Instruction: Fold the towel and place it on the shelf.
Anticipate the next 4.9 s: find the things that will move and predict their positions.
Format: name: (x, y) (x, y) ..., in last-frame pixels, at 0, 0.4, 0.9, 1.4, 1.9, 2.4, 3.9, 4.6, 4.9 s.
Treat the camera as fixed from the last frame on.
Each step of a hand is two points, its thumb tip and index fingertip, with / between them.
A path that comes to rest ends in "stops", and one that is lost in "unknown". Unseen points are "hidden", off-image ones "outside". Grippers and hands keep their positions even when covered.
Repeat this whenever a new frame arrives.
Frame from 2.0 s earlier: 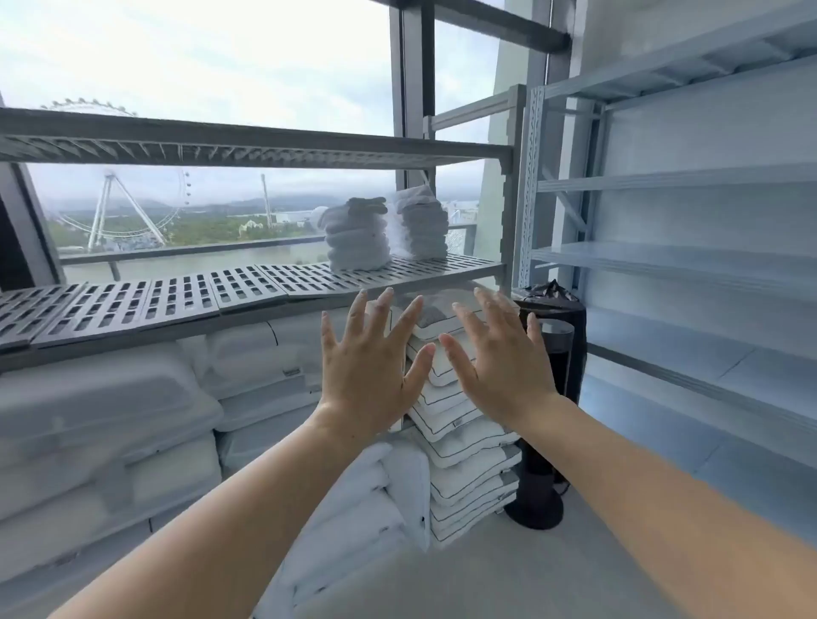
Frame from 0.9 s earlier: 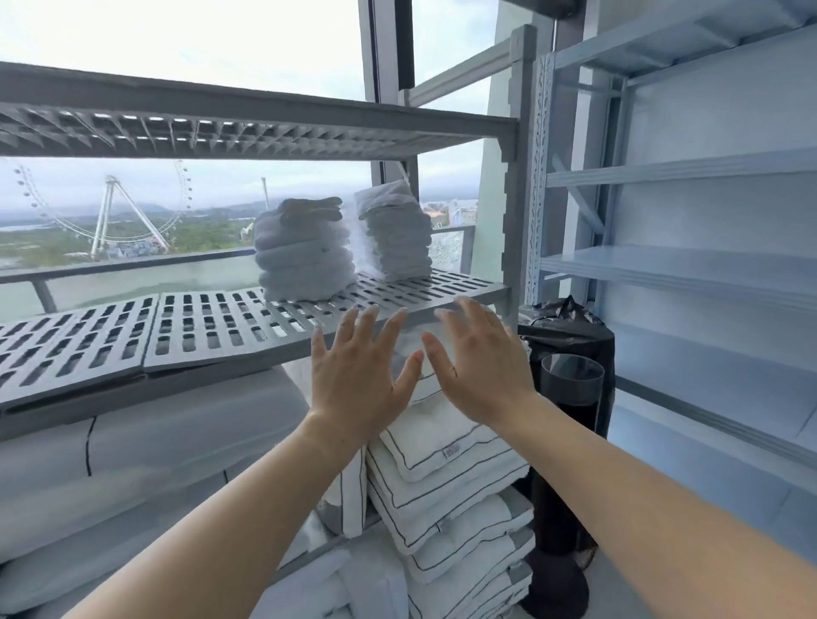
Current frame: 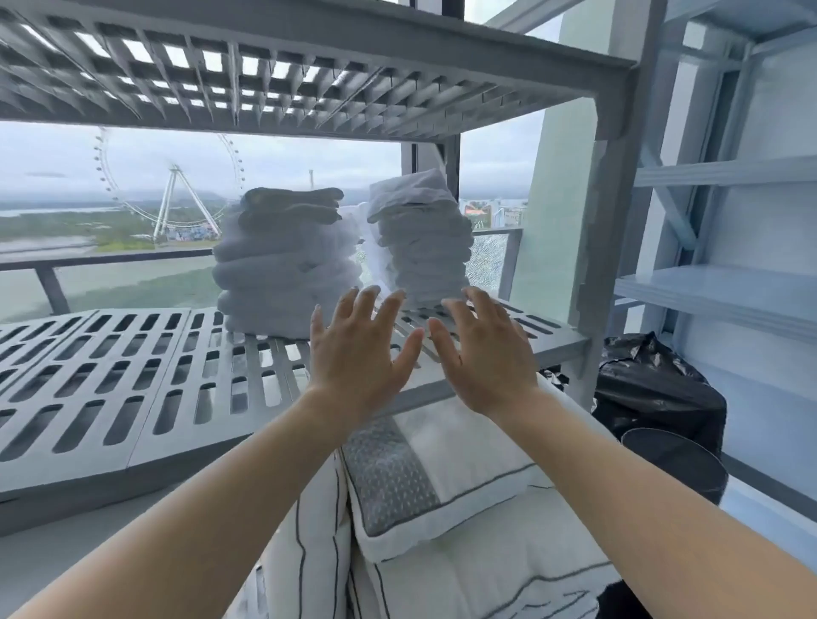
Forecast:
left hand: (419, 330)/(399, 292) (441, 294)/(420, 268) (453, 262)/(432, 240) (431, 231)/(415, 208) (428, 227)/(416, 202) (415, 229)/(402, 194) (391, 244)/(381, 205) (392, 235)/(389, 213) (393, 231)/(385, 206)
right hand: (432, 319)/(445, 303) (452, 283)/(459, 276) (457, 255)/(458, 249) (434, 224)/(441, 217) (437, 226)/(444, 208) (410, 228)/(419, 192) (411, 209)/(414, 195) (422, 211)/(422, 193) (426, 209)/(419, 192)

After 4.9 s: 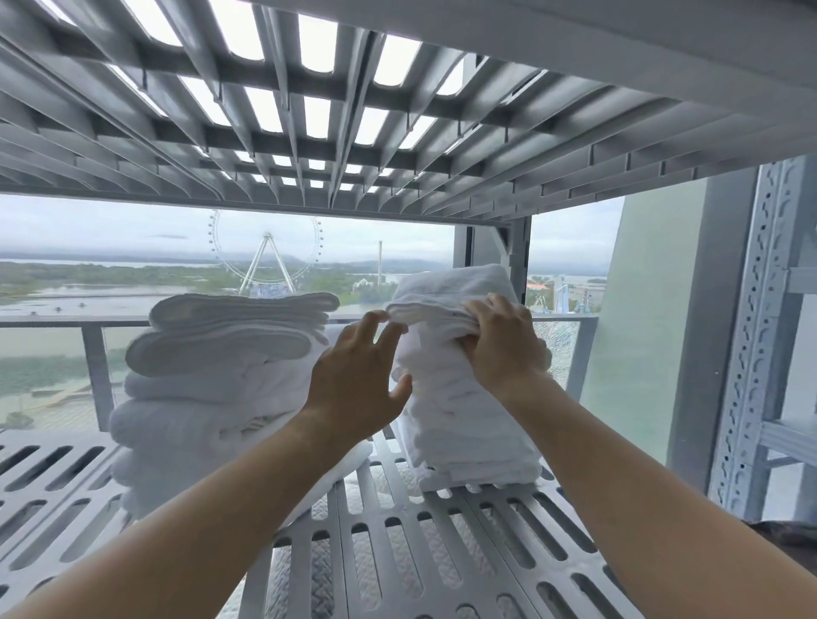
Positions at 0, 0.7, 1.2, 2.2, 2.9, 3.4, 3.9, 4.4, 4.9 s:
white towel: (449, 295) (457, 303) (464, 301) (457, 306) (457, 306) (461, 300) (482, 342) (490, 416) (396, 618)
left hand: (412, 369)/(403, 326) (435, 368)/(420, 304) (424, 325)/(430, 301) (430, 370)/(407, 297) (427, 353)/(435, 310) (438, 350)/(410, 273) (424, 360)/(463, 332) (397, 468)/(446, 443) outside/(416, 606)
right hand: (474, 330)/(466, 301) (468, 344)/(484, 301) (459, 337)/(481, 296) (462, 347)/(476, 302) (482, 347)/(467, 317) (514, 298)/(496, 265) (564, 378)/(543, 338) (592, 485)/(560, 442) outside/(464, 560)

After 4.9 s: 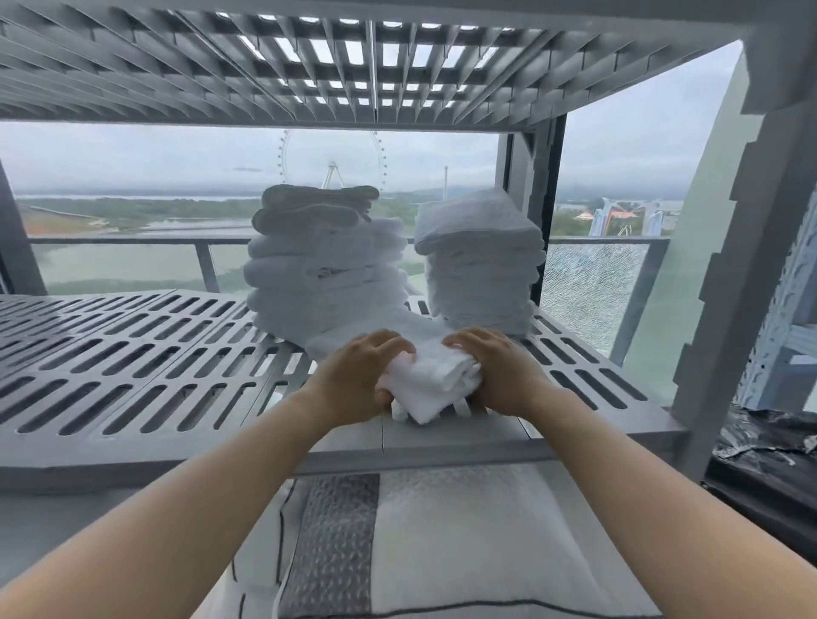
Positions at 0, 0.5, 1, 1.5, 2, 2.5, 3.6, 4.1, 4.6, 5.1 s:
white towel: (402, 360) (411, 344) (432, 356) (440, 358) (444, 352) (449, 360) (447, 358) (450, 360) (455, 366) (437, 369)
left hand: (383, 387)/(412, 353) (423, 371)/(446, 348) (433, 379)/(446, 341) (434, 344)/(422, 346) (440, 309)/(436, 307) (445, 321)/(442, 324) (449, 347)/(459, 335) (435, 337)/(454, 319) (466, 343)/(461, 328) (409, 352)/(414, 338)
right hand: (468, 375)/(446, 342) (467, 372)/(448, 342) (475, 380)/(451, 342) (463, 340)/(470, 333) (491, 338)/(490, 305) (506, 339)/(495, 312) (495, 369)/(484, 349) (502, 350)/(491, 336) (495, 344)/(492, 329) (488, 377)/(487, 329)

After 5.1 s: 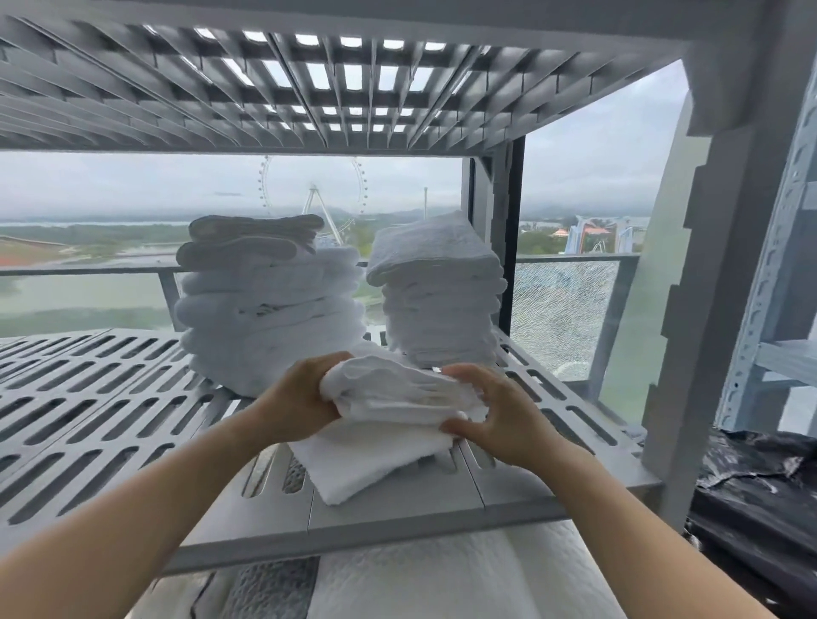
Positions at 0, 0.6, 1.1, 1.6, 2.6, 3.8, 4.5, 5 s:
white towel: (383, 419) (347, 433) (356, 436) (357, 429) (342, 406) (385, 382) (318, 393) (308, 405)
left hand: (350, 401)/(357, 384) (316, 449)/(322, 415) (345, 455)/(330, 390) (344, 394)/(334, 370) (326, 365)/(315, 367) (284, 324)/(270, 336) (202, 397)/(193, 381) (189, 415)/(201, 375)
right hand: (441, 426)/(439, 370) (395, 452)/(389, 412) (389, 367)/(399, 359) (386, 386)/(398, 370) (379, 467)/(368, 463) (418, 430)/(413, 425) (262, 440)/(271, 406) (234, 450)/(258, 414)

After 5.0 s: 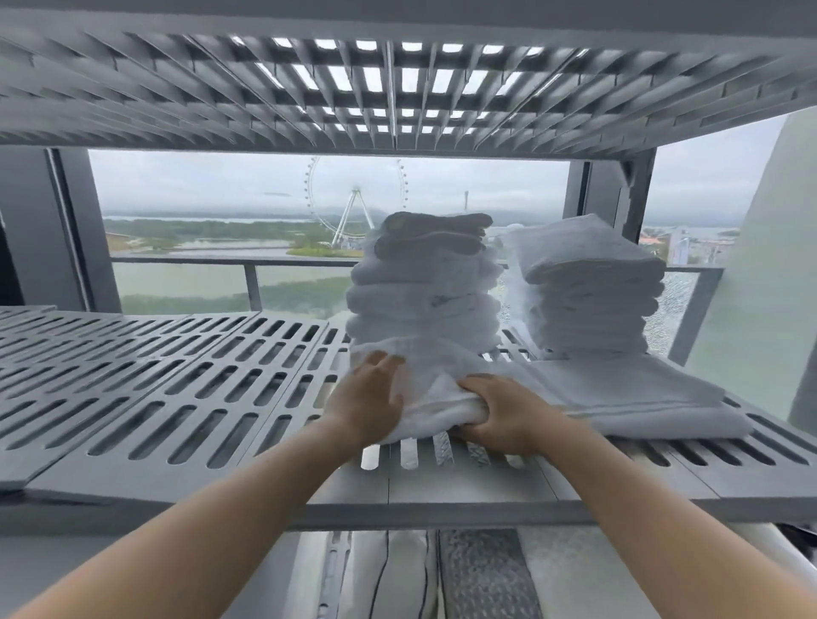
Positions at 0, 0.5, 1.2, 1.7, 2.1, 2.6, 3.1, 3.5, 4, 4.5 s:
white towel: (511, 389) (521, 387) (568, 401) (557, 397) (564, 401) (552, 400) (546, 398) (538, 398) (548, 400) (556, 402)
left hand: (401, 390)/(402, 355) (502, 432)/(496, 383) (547, 417)/(530, 390) (531, 406)/(527, 385) (514, 375)/(501, 380) (498, 443)/(519, 401) (491, 432)/(507, 400) (508, 408)/(497, 406) (501, 406)/(487, 398) (586, 439)/(585, 397)
right hand: (449, 424)/(454, 395) (546, 421)/(532, 398) (601, 439)/(565, 392) (605, 406)/(583, 386) (619, 385)/(617, 388) (612, 429)/(589, 405) (591, 420)/(575, 392) (558, 411)/(564, 408) (588, 404)/(583, 406) (637, 438)/(620, 393)

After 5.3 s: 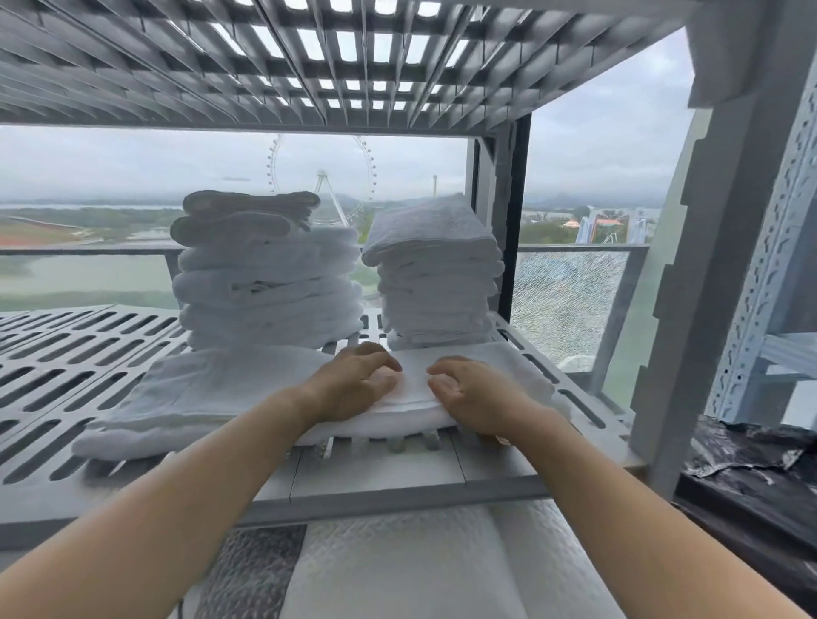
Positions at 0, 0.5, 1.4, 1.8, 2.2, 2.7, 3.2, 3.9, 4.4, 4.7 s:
white towel: (345, 396) (336, 392) (336, 396) (317, 395) (305, 396) (308, 393) (312, 393) (309, 395) (309, 395) (304, 400)
left hand: (395, 378)/(402, 368) (404, 399)/(404, 363) (458, 377)/(453, 353) (424, 383)/(428, 358) (451, 383)/(451, 366) (458, 392)/(465, 375) (440, 375)/(429, 366) (403, 404)/(398, 394) (308, 408)/(330, 392) (322, 412)/(314, 411)
right hand: (428, 374)/(424, 366) (441, 365)/(443, 369) (487, 376)/(480, 375) (444, 380)/(444, 381) (499, 356)/(471, 346) (499, 369)/(472, 359) (482, 336)/(468, 339) (445, 391)/(444, 389) (427, 374)/(425, 380) (421, 405)/(427, 401)

